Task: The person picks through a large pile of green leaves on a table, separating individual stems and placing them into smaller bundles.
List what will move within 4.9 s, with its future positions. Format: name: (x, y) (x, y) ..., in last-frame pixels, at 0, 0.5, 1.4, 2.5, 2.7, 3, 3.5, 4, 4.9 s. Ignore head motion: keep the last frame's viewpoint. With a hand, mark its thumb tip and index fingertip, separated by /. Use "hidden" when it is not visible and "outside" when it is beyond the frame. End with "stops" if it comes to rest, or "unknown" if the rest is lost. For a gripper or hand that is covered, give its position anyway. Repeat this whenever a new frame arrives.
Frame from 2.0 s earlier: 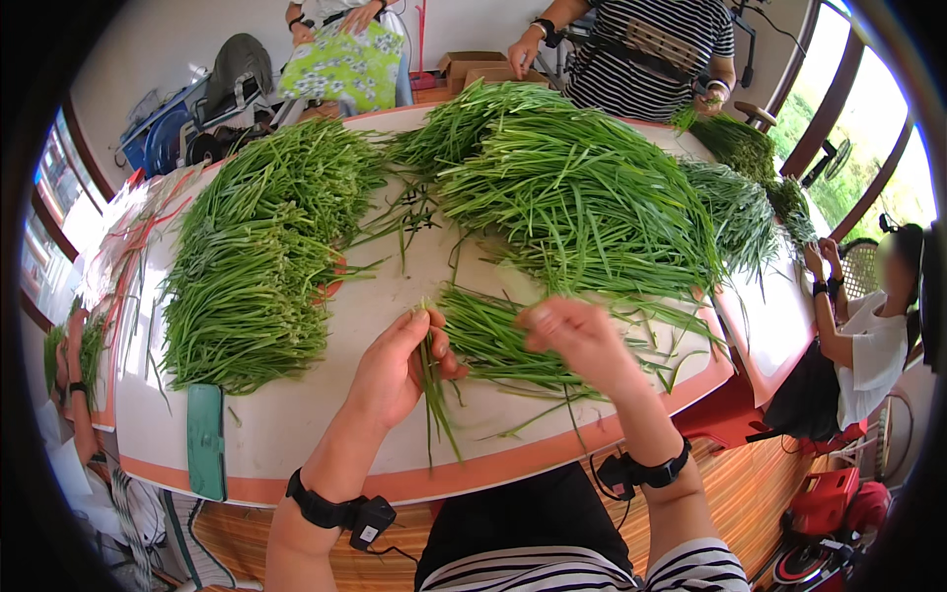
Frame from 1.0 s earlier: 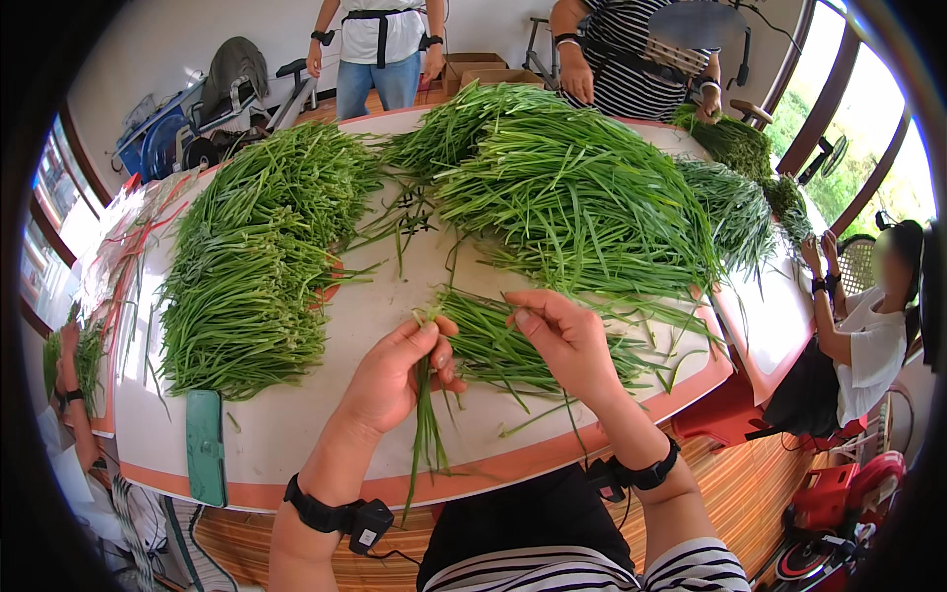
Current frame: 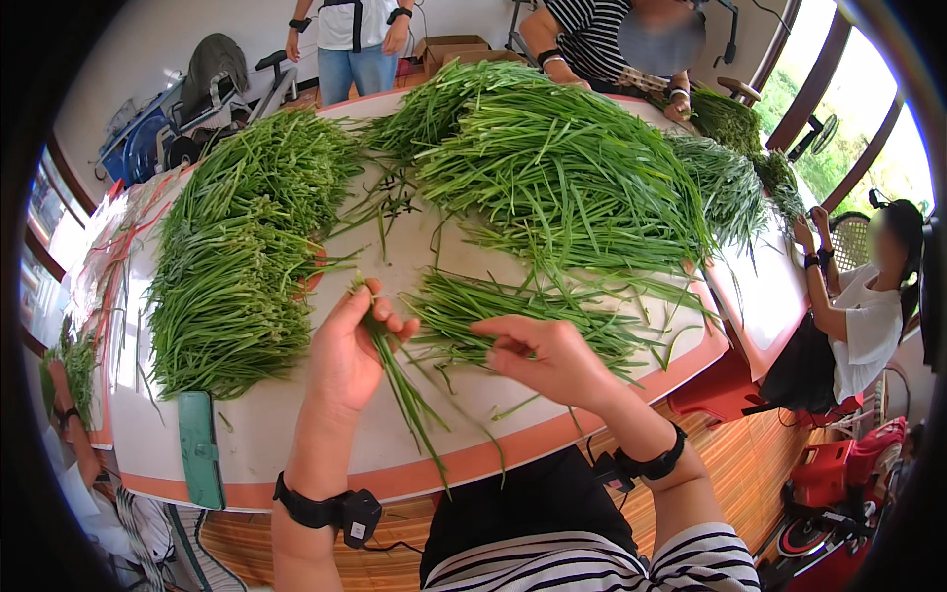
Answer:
small bundle of green chives: (395, 373) (403, 376) (418, 391) (413, 391) (418, 395) (418, 395) (424, 404) (406, 388) (410, 396)
single chive stem: (518, 406) (524, 393) (453, 366) hidden hidden hidden hidden hidden hidden
left hand: (362, 287)/(378, 286) (387, 297)/(406, 295) (405, 312)/(422, 310) (401, 307)/(415, 307) (412, 316)/(422, 309) (416, 311)/(432, 310) (429, 316)/(448, 313) (398, 300)/(420, 307) (407, 305)/(426, 304)
right hand: (496, 359)/(486, 336) (538, 394)/(540, 387) (426, 404)/(435, 386) (520, 317)/(518, 313) (497, 328)/(502, 316) (456, 352)/(462, 338) (462, 332)/(465, 327) (493, 356)/(492, 343) (449, 355)/(449, 361)

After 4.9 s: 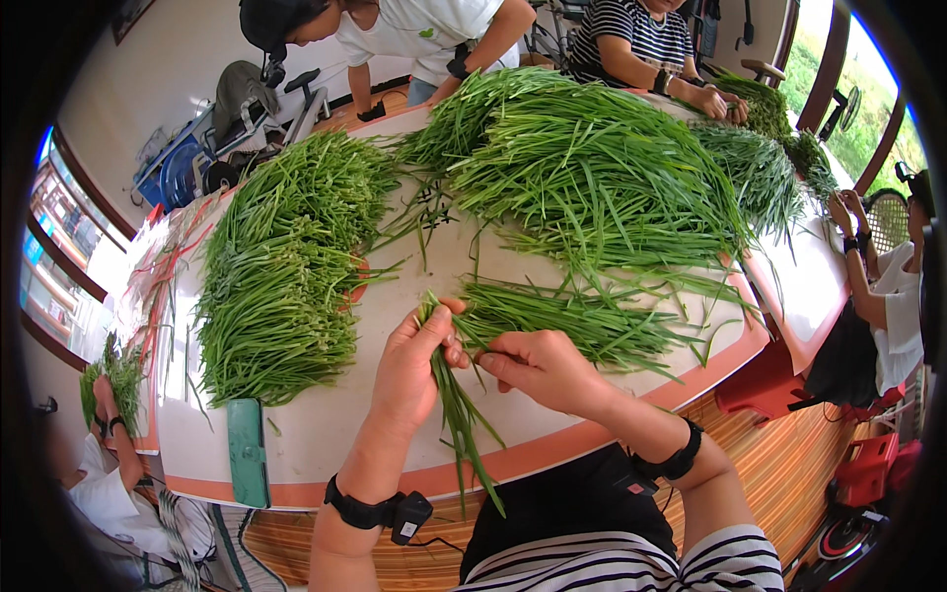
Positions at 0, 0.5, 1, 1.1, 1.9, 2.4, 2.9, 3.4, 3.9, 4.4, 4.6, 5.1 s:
small bundle of green chives: (451, 397) (439, 381) (447, 388) (449, 390) (450, 385) (449, 390) (458, 399) (459, 398) (424, 389) (455, 412) (461, 413) (447, 401)
single chive stem: hidden hidden (578, 385) (578, 385) (578, 385) (578, 385) (578, 385) (578, 381) (578, 378) (555, 385) (525, 402) hidden
short chive leaf scrap: hidden (477, 357) (524, 236) (573, 234) hidden hidden hidden hidden hidden hidden hidden hidden
left hand: (447, 310)/(466, 309) (411, 298)/(426, 295) (425, 303)/(440, 296) (434, 306)/(448, 301) (427, 299)/(447, 299) (429, 301)/(448, 307) (460, 317)/(472, 299) (447, 311)/(465, 314) (380, 296)/(402, 293) (471, 331)/(487, 332) (477, 328)/(489, 333) (408, 331)/(439, 363)
right hand: (489, 357)/(490, 363) (502, 355)/(496, 343) (542, 251)/(533, 257) (582, 226)/(565, 228) (523, 345)/(522, 355) (548, 307)/(565, 307) (523, 336)/(530, 328) (516, 374)/(512, 361) (581, 394)/(586, 380) (546, 345)/(547, 339) (494, 369)/(497, 357) (445, 442)/(447, 396)

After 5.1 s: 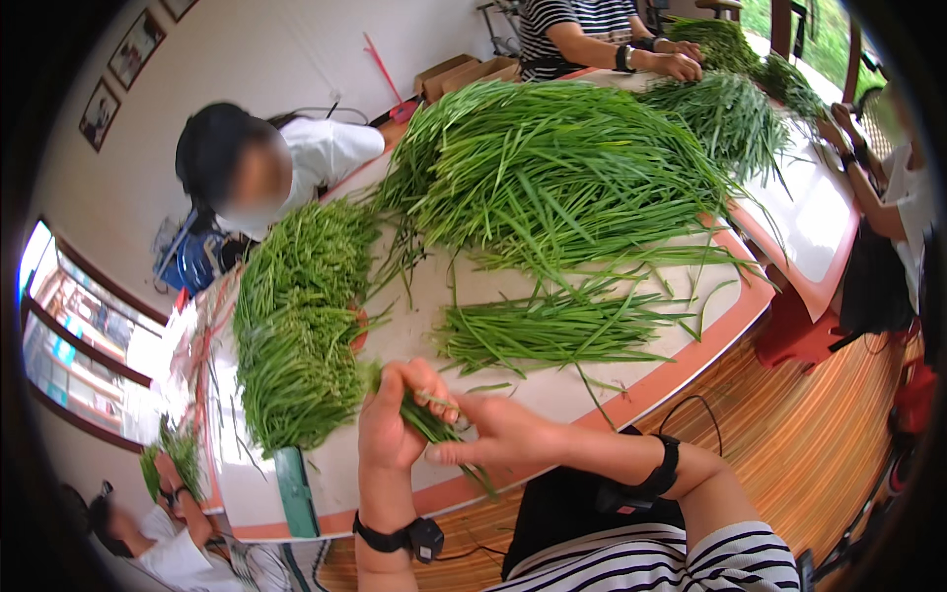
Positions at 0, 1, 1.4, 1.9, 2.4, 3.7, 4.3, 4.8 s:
small bundle of green chives: (426, 422) (453, 410) (456, 412) (455, 418) (453, 416) (460, 421) (455, 417) (463, 428)
left hand: (382, 370)/(416, 391) (408, 336)/(425, 342) (419, 340)/(443, 339) (424, 342)/(445, 336) (421, 346)/(441, 347) (439, 350)/(460, 345) (424, 349)/(441, 345) (450, 359)/(459, 343)
right hand: (438, 457)/(446, 416) (487, 346)/(503, 318) (490, 331)/(496, 324) (468, 372)/(476, 365) (495, 339)/(503, 330) (467, 367)/(472, 358) (497, 324)/(499, 314) (480, 352)/(481, 348)

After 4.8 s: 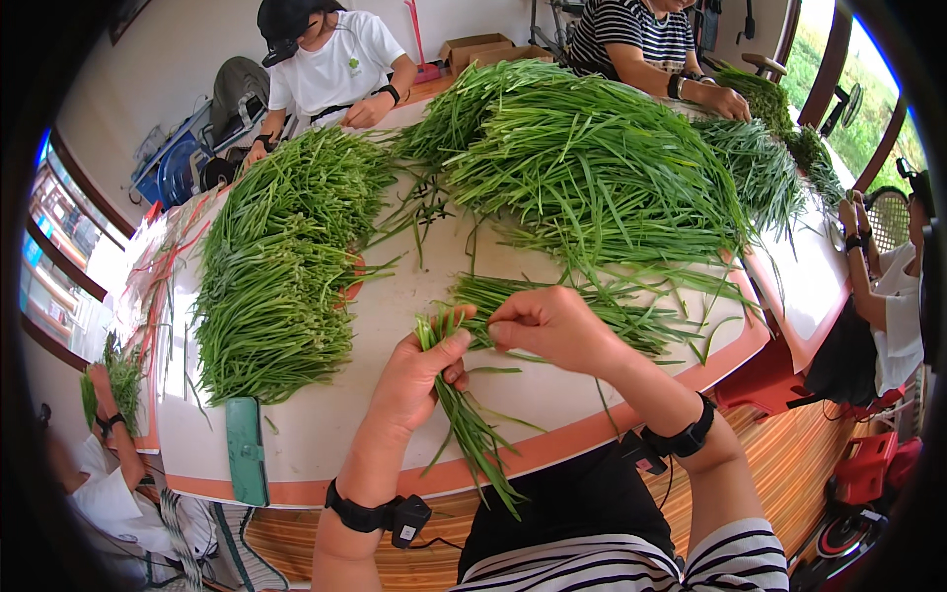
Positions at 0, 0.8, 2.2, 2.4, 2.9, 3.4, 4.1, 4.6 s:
small bundle of green chives: (460, 410) (453, 397) (465, 401) (448, 390) (442, 390) (446, 398) (430, 386) (441, 403)
left hand: (463, 331)/(470, 316) (435, 318)/(459, 320) (449, 322)/(470, 317) (422, 310)/(444, 314) (422, 309)/(438, 311) (432, 314)/(452, 305) (393, 307)/(414, 307) (426, 317)/(442, 322)
right hand: (498, 330)/(495, 326) (534, 310)/(538, 300) (476, 343)/(477, 341) (507, 376)/(502, 370) (510, 331)/(510, 316) (520, 322)/(522, 310) (585, 337)/(587, 326) (513, 334)/(518, 325)

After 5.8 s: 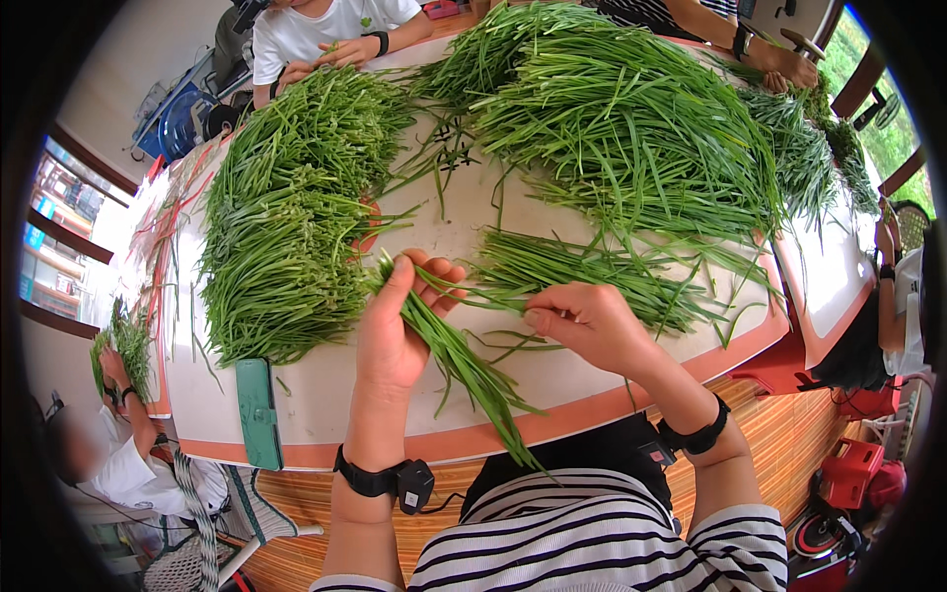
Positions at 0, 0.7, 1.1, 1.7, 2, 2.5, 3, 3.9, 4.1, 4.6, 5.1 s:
small bundle of green chives: (454, 355) (445, 355) (471, 379) (472, 373) (459, 360) (464, 366) (473, 375) (466, 368) (469, 372) (492, 397) (406, 420)
thin pale chive leaf: hidden hidden hidden hidden hidden hidden (499, 290) (536, 313) (542, 315) hidden hidden
left hand: (401, 257)/(422, 256) (398, 254)/(415, 257) (464, 284)/(479, 288) (461, 282)/(480, 282) (424, 267)/(447, 267) (441, 271)/(461, 269) (476, 287)/(499, 292) (435, 268)/(452, 266) (435, 268)/(451, 262) (534, 330)/(542, 311) (357, 362)/(388, 347)
right hand: (536, 320)/(537, 311) (546, 338)/(552, 333) (550, 313)/(544, 313) (524, 336)/(520, 326) (569, 297)/(568, 286) (530, 283)/(530, 270) (526, 293)/(522, 281) (575, 330)/(566, 317) (590, 333)/(582, 323) (579, 334)/(579, 319) (521, 338)/(524, 324)

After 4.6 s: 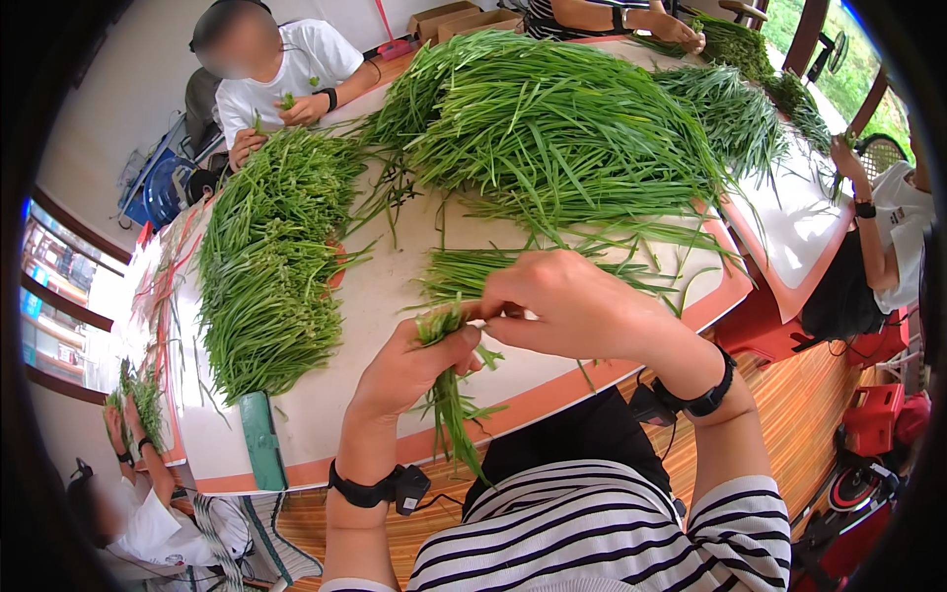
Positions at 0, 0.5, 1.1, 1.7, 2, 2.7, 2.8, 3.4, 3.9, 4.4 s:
small bundle of green chives: (445, 389) (367, 409) (430, 370) (444, 362) (431, 353) (419, 357) (424, 360) (426, 360) (417, 362) (423, 369)
left hand: (469, 326)/(480, 310) (322, 362)/(348, 352) (369, 286)/(388, 282) (403, 282)/(421, 273) (377, 281)/(396, 279) (375, 284)/(393, 286) (379, 285)/(397, 283) (390, 285)/(408, 279) (354, 284)/(368, 286) (384, 286)/(403, 292)
right hand: (505, 322)/(505, 310) (477, 341)/(479, 329) (481, 313)/(486, 301) (443, 287)/(446, 278) (452, 299)/(466, 304) (424, 250)/(427, 247) (432, 213)/(433, 216) (412, 293)/(415, 286) (508, 302)/(514, 298) (489, 325)/(497, 318)

